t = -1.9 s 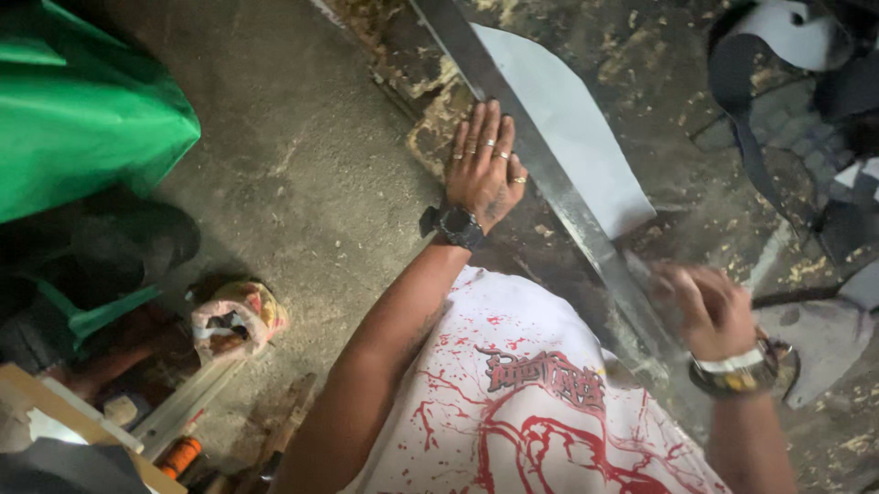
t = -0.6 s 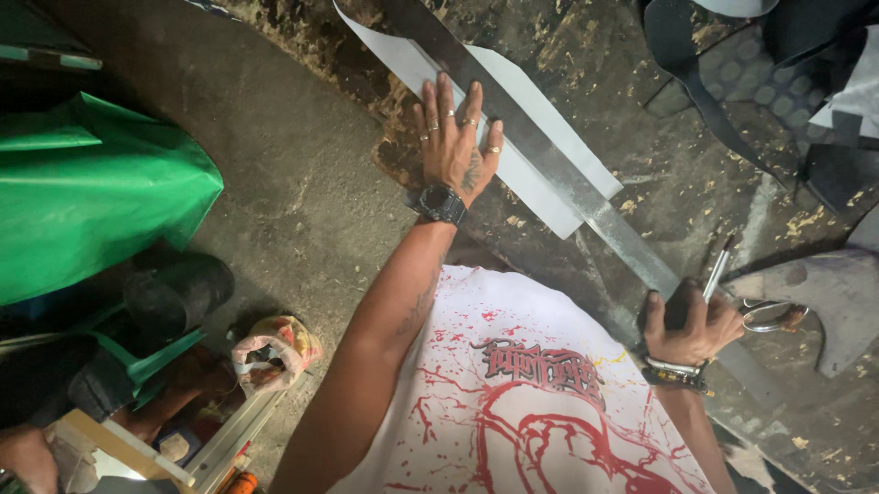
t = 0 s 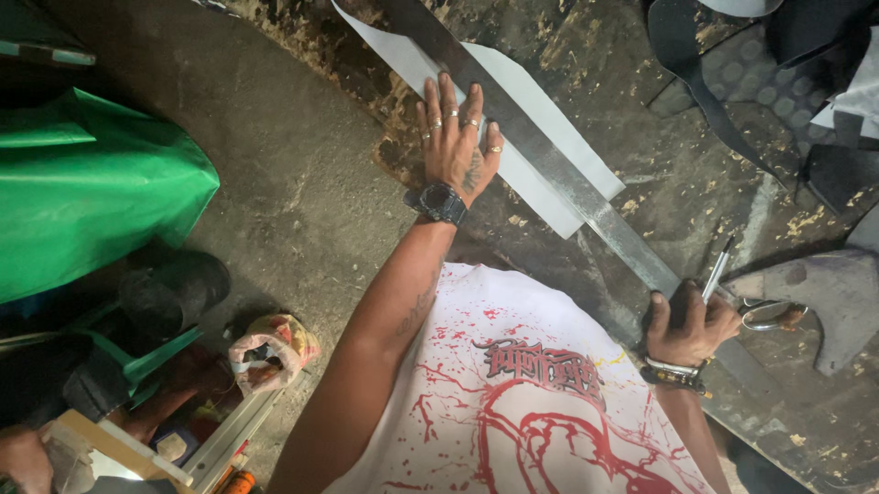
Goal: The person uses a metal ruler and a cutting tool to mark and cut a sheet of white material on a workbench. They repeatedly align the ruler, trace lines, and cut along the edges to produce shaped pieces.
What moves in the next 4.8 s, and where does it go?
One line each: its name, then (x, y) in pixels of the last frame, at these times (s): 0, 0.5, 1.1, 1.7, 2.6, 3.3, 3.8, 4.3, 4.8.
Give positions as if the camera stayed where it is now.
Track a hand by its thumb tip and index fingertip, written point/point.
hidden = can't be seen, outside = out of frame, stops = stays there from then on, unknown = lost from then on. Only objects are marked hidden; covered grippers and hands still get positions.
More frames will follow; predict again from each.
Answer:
long metal ruler: (574, 187) (576, 187) (580, 185) (566, 171) (530, 142) (557, 169) (557, 169) (542, 167) (538, 166)
ballpoint pen: (717, 272) (720, 270) (714, 259) (690, 221) (507, 78) (739, 258) (606, 182) (560, 152) (565, 155)
broad white leaf-shaped piece: (503, 134) (504, 133) (507, 133) (504, 129) (475, 122) (491, 118) (485, 117) (472, 120) (468, 125)
left hand: (491, 124)/(477, 79) (494, 122)/(479, 76) (493, 122)/(479, 76) (499, 123)/(482, 76) (536, 153)/(483, 87) (439, 79)/(379, 48) (462, 95)/(400, 53) (409, 81)/(369, 60) (399, 78)/(385, 85)
right hand: (652, 291)/(687, 282) (656, 292)/(686, 285) (659, 292)/(696, 280) (680, 241)/(684, 222) (528, 88)/(519, 77) (731, 289)/(730, 274) (612, 195)/(610, 177) (562, 163)/(558, 145) (550, 148)/(547, 141)

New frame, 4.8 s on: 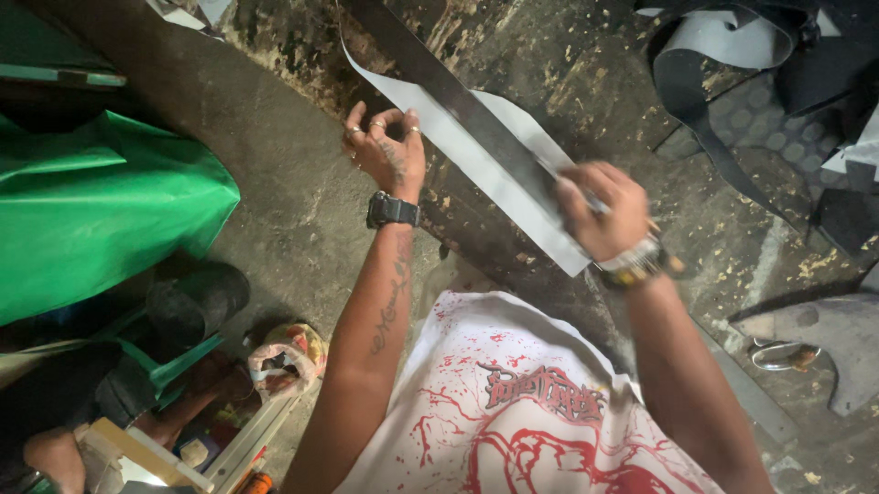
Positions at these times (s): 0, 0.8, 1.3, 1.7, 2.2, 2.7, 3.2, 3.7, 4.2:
long metal ruler: (552, 199) (568, 197) (573, 205) (578, 222) stops
ballpoint pen: (580, 189) (696, 270) (681, 262) (677, 262) (669, 261) (670, 258) (680, 252) (681, 260) (685, 274)
broad white leaf-shaped piece: (483, 158) (244, 74) (342, 7) outside outside stops
narrow tapered white piece with black back: (680, 75) (680, 75) (680, 75) (680, 75) (723, 63) (811, 19) (782, 120) (554, 37) (541, 26)
left hand: (416, 110)/(402, 116) (93, 64)/(52, 17) unknown
right hand: (564, 182)/(562, 175) (647, 292)/(676, 275) (638, 279)/(663, 264) (633, 278)/(657, 263) (628, 279)/(650, 263) (628, 276)/(649, 262) (636, 270)/(657, 255) (638, 278)/(661, 262) (642, 304)/(663, 282)

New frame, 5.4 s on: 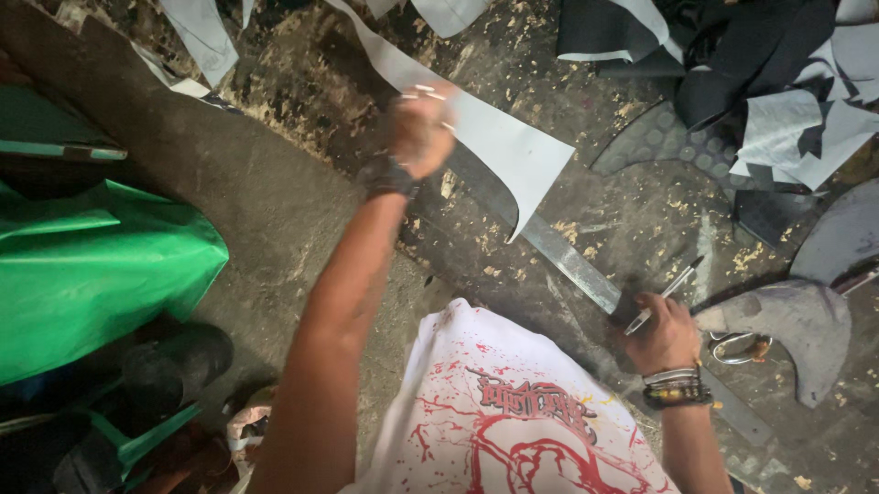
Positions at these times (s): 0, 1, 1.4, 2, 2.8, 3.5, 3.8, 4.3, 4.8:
long metal ruler: (547, 242) (547, 242) (547, 242) (547, 242) (548, 241) (559, 251) (568, 229) (572, 237) (520, 270)
ballpoint pen: (666, 292) (577, 298) (534, 300) (656, 337) (716, 334) (739, 329) (764, 321) (761, 281) (653, 318)
narrow tapered white piece with black back: (474, 123) (364, 259) (473, 218) (481, 251) stops
left hand: (449, 101)/(449, 79) (321, 198)/(345, 187) (445, 199)/(460, 203) (413, 206)/(386, 198) (437, 141)/(422, 109) (460, 187)/(479, 156) (479, 153)/(483, 140) (475, 178)/(475, 158) (444, 212)/(440, 196)
right hand: (613, 330)/(640, 299) (613, 315)/(638, 288) (491, 315)/(497, 284) (624, 350)/(636, 337) (671, 371)/(689, 342) (680, 376)/(704, 343) (727, 357)/(732, 351) (690, 322)/(713, 302) (622, 350)/(639, 321)

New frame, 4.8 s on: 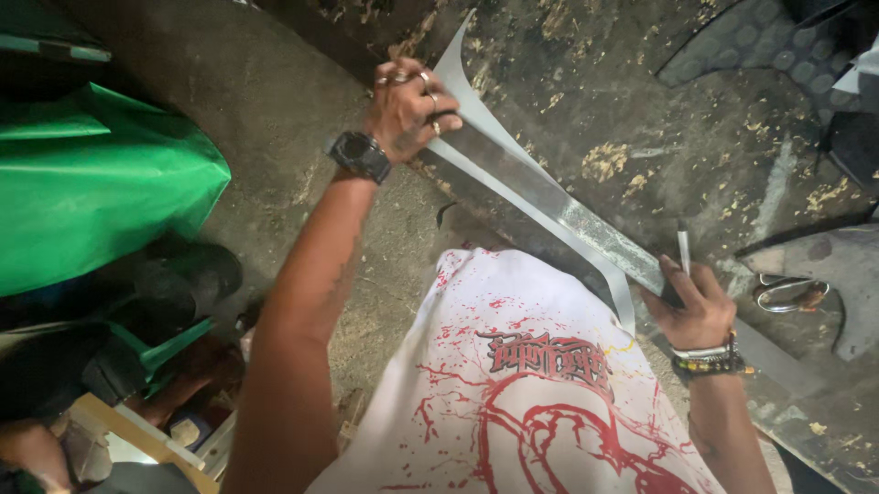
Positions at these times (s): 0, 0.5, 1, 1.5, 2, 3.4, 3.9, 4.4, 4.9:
long metal ruler: (543, 195) (518, 187) (512, 189) (515, 190) (517, 190) (513, 193) (518, 196) (512, 191) (518, 195)
ballpoint pen: (684, 257) (689, 280) (692, 269) (707, 259) (765, 249) (670, 271) (483, 203) (417, 152) (420, 155)
left hand: (461, 122)/(457, 101) (404, 140)/(404, 80) (404, 142)/(403, 85) (404, 141)/(403, 87) (443, 163)/(427, 113) (494, 209)/(484, 164) (407, 115)/(378, 65) (417, 117)/(367, 28) (415, 117)/(374, 14)
right hand: (642, 289)/(667, 258) (647, 298)/(664, 272) (660, 301)/(669, 284) (662, 298)/(678, 280) (672, 293)/(709, 260) (686, 266)/(680, 264) (504, 233)/(494, 209) (445, 187)/(431, 164) (442, 192)/(429, 167)

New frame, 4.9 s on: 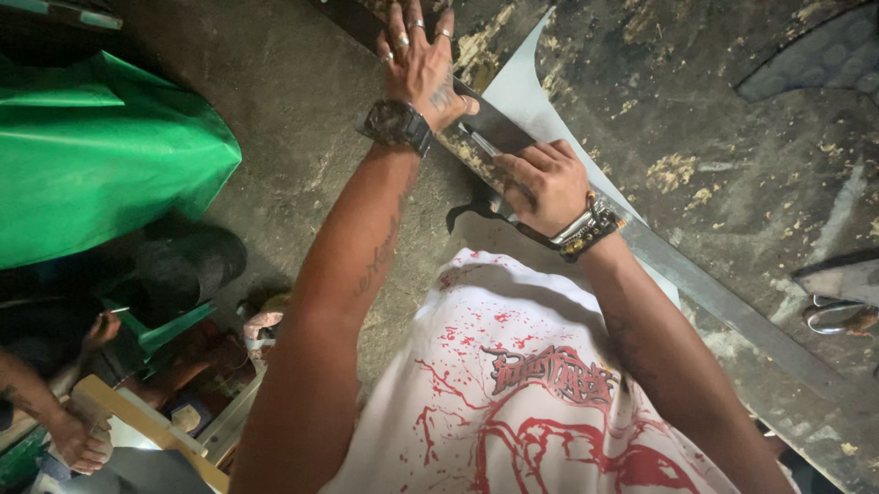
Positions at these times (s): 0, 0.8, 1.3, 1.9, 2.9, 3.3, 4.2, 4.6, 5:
long metal ruler: (584, 195) (565, 205) (566, 209) (558, 200) (580, 220) (559, 227) (561, 215) stops
ballpoint pen: (490, 148) (740, 357) (818, 307) (799, 299) (790, 297) (786, 297) (776, 292) (787, 288) (790, 289)
narrow tapered white piece with black back: (552, 130) (552, 130) (583, 185) outside outside hidden hidden hidden hidden
white bow-tie-shaped piece with black back: hidden hidden hidden hidden outside outside outside outside (658, 115)
left hand: (475, 107)/outside (461, 111)/(435, 10) (511, 113)/(496, 79) outside outside outside outside outside (606, 215)/(624, 192)
right hand: (510, 188)/(500, 161) (737, 356)/(741, 347) (732, 330)/(781, 321) (718, 312)/(760, 308) (724, 302)/(759, 294) (720, 305)/(756, 297) (711, 304)/(745, 297) (720, 298)/(752, 294) (719, 306)/(749, 299)

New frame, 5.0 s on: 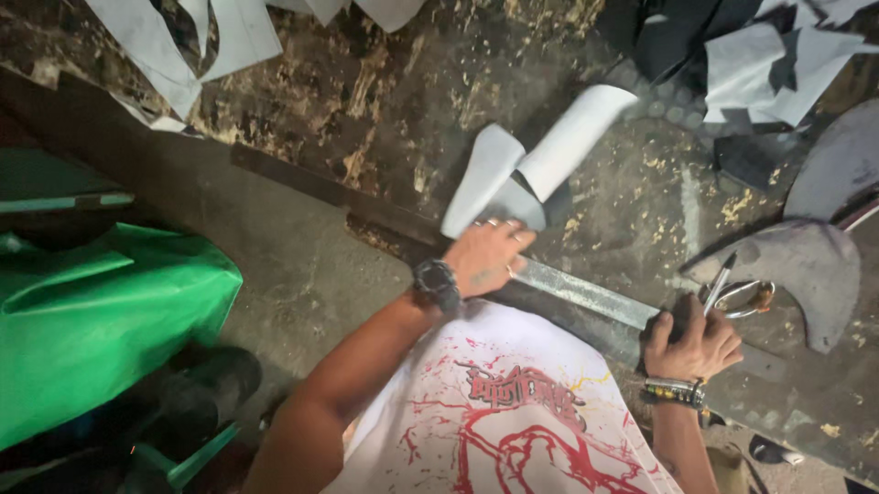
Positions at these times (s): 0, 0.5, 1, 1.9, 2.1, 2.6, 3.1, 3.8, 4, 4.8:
ballpoint pen: (718, 284) (685, 202) (617, 107) (757, 185) (751, 175) (700, 236) (618, 231) (621, 233) (626, 239) (664, 279)
white bow-tie-shaped piece with black back: (529, 172) (530, 181) (520, 181) (511, 207) (507, 205) (495, 202) (497, 195) (507, 195) (497, 193) (497, 193)
left hand: (518, 261)/(526, 238) (432, 187)/(400, 163) (438, 185)/(422, 179) (359, 134)/(350, 121) (349, 123)/(336, 108) (347, 96)/(319, 83) (352, 62)/(341, 52) unknown
right hand: (665, 316)/(689, 302) (636, 240)/(669, 213) (597, 147)/(621, 136) (691, 227)/(733, 200) (685, 221)/(723, 198) (657, 277)/(690, 259) (597, 280)/(616, 253) (597, 278)/(617, 251) (605, 288)/(623, 262) (645, 338)/(661, 312)

